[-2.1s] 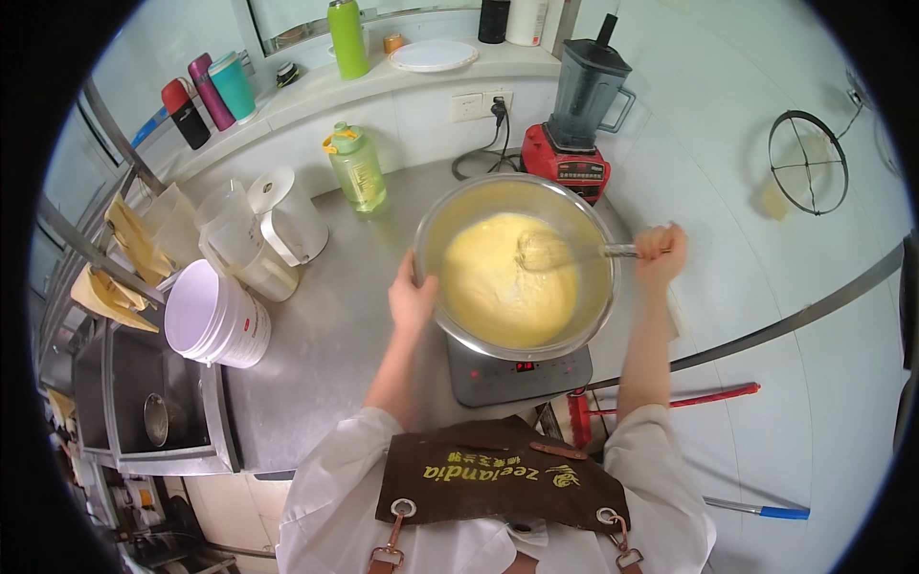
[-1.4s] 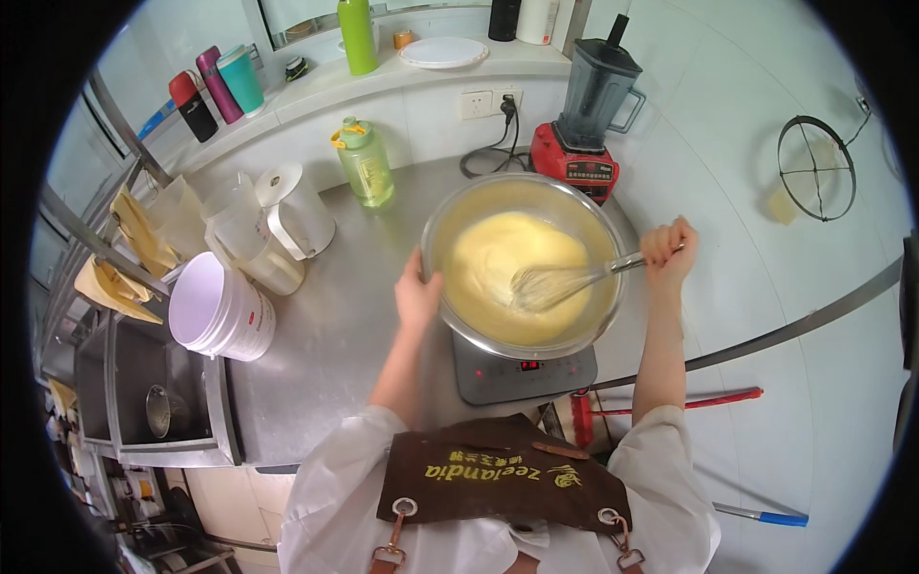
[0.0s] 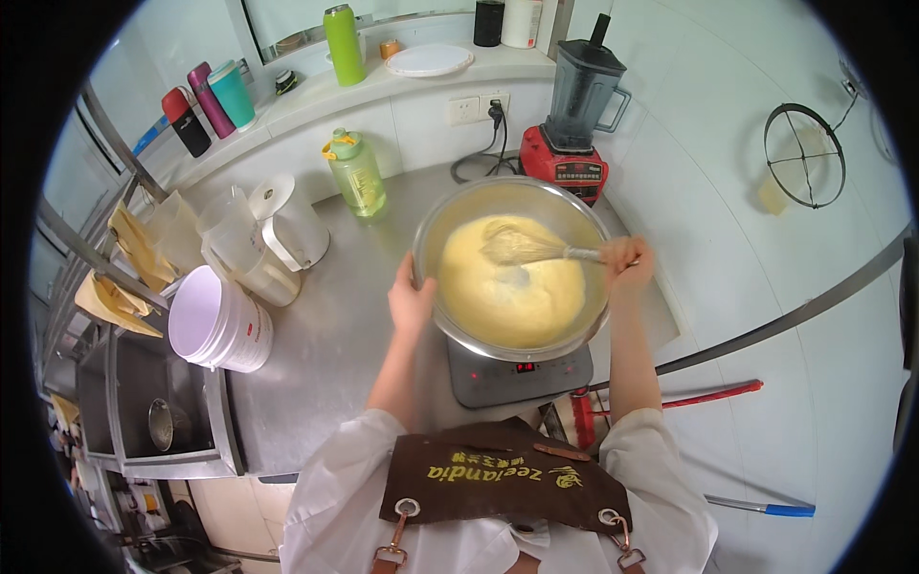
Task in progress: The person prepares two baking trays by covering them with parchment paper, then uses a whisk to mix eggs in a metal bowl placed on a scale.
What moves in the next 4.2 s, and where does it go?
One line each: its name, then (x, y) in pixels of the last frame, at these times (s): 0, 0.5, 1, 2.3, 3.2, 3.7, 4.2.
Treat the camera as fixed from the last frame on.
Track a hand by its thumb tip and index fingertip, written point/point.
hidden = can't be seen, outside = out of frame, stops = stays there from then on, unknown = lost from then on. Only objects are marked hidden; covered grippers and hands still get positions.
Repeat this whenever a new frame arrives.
metal whisk: (550, 251) (535, 273) (566, 291) (595, 268) (593, 253) (578, 253) (592, 278)
right hand: (646, 236)/(639, 259) (638, 240)/(633, 266) (651, 237)/(649, 262) (672, 228)/(669, 255) (672, 230)/(664, 254) (663, 241)/(654, 264) (678, 272)/(665, 297)

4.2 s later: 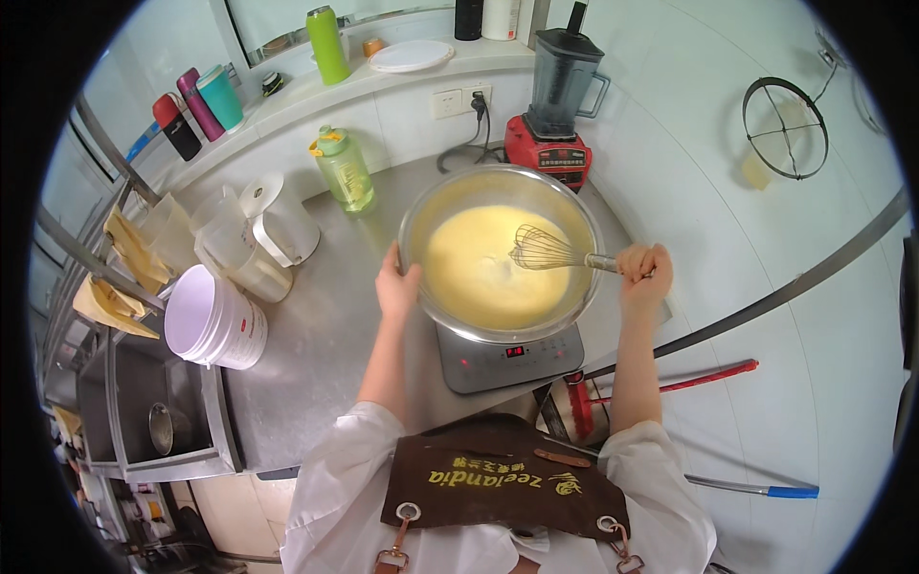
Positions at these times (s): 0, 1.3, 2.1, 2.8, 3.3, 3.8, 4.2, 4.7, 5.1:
metal whisk: (574, 257) (563, 275) (566, 277) (530, 250) (539, 272) (574, 267) (571, 267) (581, 243) (580, 244)
right hand: (661, 248)/(649, 273) (647, 294)/(629, 315) (651, 295)/(633, 315) (630, 238)/(621, 261) (629, 226)/(626, 251) (654, 212)/(652, 236) (652, 211)/(650, 236) (660, 211)/(656, 236) (661, 212)/(656, 237)

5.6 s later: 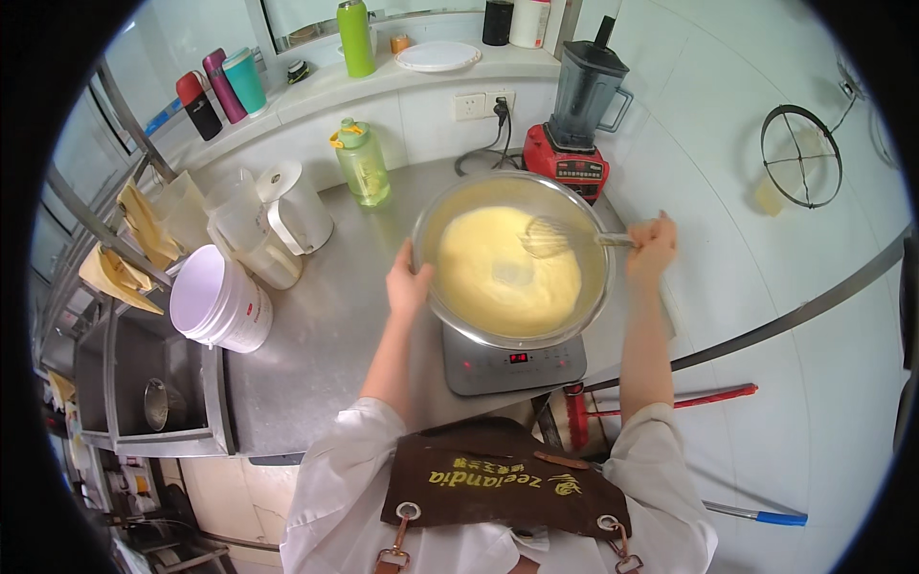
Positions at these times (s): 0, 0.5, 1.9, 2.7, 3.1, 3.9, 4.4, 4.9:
metal whisk: (582, 238) (544, 277) (519, 238) (551, 276) (567, 278) (521, 272) (550, 283) (584, 264)
right hand: (659, 215)/(653, 234) (629, 227)/(626, 254) (598, 209)/(595, 221) (632, 220)/(631, 247) (648, 220)/(644, 248) (612, 235)/(608, 262) (641, 234)/(636, 262) (665, 223)/(661, 250)

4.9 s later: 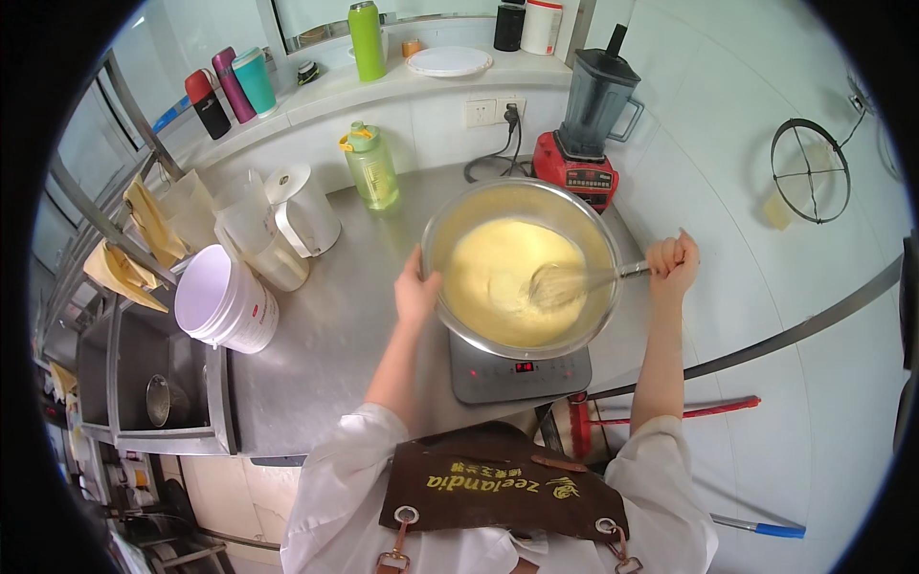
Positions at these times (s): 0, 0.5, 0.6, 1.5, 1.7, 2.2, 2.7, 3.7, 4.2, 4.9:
metal whisk: (596, 276) (597, 253) (558, 258) (559, 284) (593, 249) (554, 251) (535, 266) (582, 288) (595, 278) (573, 265)
right hand: (678, 238)/(673, 264) (670, 230)/(663, 259) (649, 236)/(642, 264) (644, 237)/(641, 264) (667, 231)/(660, 256) (641, 237)/(635, 261) (628, 239)/(626, 264) (662, 231)/(662, 258) (675, 230)/(674, 257) (657, 261)/(650, 280)

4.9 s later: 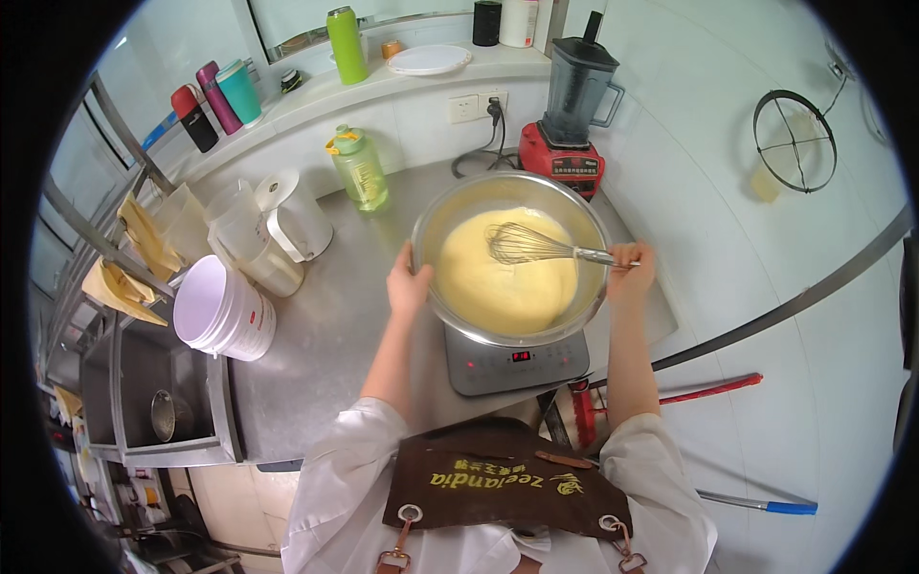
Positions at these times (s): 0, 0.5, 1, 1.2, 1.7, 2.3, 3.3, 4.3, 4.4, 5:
metal whisk: (561, 251) (529, 266) (529, 275) (529, 275) (529, 275) (529, 248) (531, 246) (544, 230) (538, 229) (558, 240)
right hand: (645, 241)/(640, 260) (607, 264)/(617, 248) (620, 293)/(620, 286) (610, 324)/(609, 323) (627, 308)/(633, 301) (601, 228)/(598, 225) (617, 224)/(612, 251) (611, 211)/(603, 220) (597, 209)/(591, 218) (645, 233)/(635, 255)

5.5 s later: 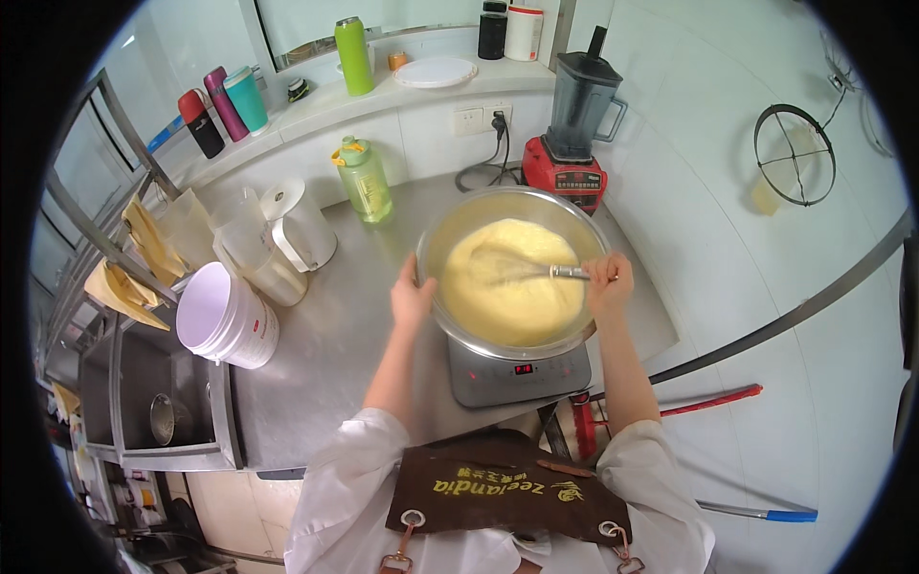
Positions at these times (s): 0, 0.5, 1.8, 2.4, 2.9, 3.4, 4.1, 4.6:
metal whisk: (538, 270) (556, 291) (574, 291) (584, 254) (548, 307) (537, 282) (536, 279) (539, 274)
right hand: (634, 247)/(626, 273) (638, 241)/(636, 271) (646, 237)/(647, 261) (659, 236)/(656, 259) (636, 296)/(632, 283) (568, 372)/(606, 356) (601, 250)/(612, 263) (611, 243)/(612, 259)

